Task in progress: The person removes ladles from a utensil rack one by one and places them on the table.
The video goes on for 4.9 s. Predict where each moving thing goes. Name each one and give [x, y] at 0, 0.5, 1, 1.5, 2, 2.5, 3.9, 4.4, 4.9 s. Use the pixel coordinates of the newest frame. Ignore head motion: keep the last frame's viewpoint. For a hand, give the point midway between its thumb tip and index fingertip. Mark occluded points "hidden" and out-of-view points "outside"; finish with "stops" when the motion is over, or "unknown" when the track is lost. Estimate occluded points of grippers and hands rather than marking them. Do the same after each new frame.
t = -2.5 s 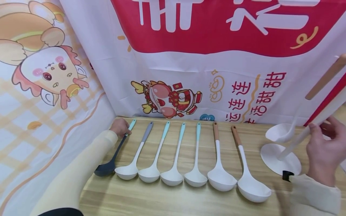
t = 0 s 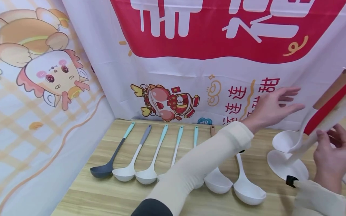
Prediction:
white ladle with wooden handle: [307, 120] [307, 120] [305, 121] [303, 117] [289, 121] [274, 135] hidden [271, 172] [271, 173]
left hand: [297, 98] [328, 86] [331, 86] [325, 83] [308, 84] [274, 97] unknown

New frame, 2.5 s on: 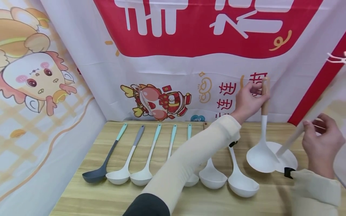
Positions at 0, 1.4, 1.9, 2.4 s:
white ladle with wooden handle: [264, 129] hidden [263, 165] [263, 165]

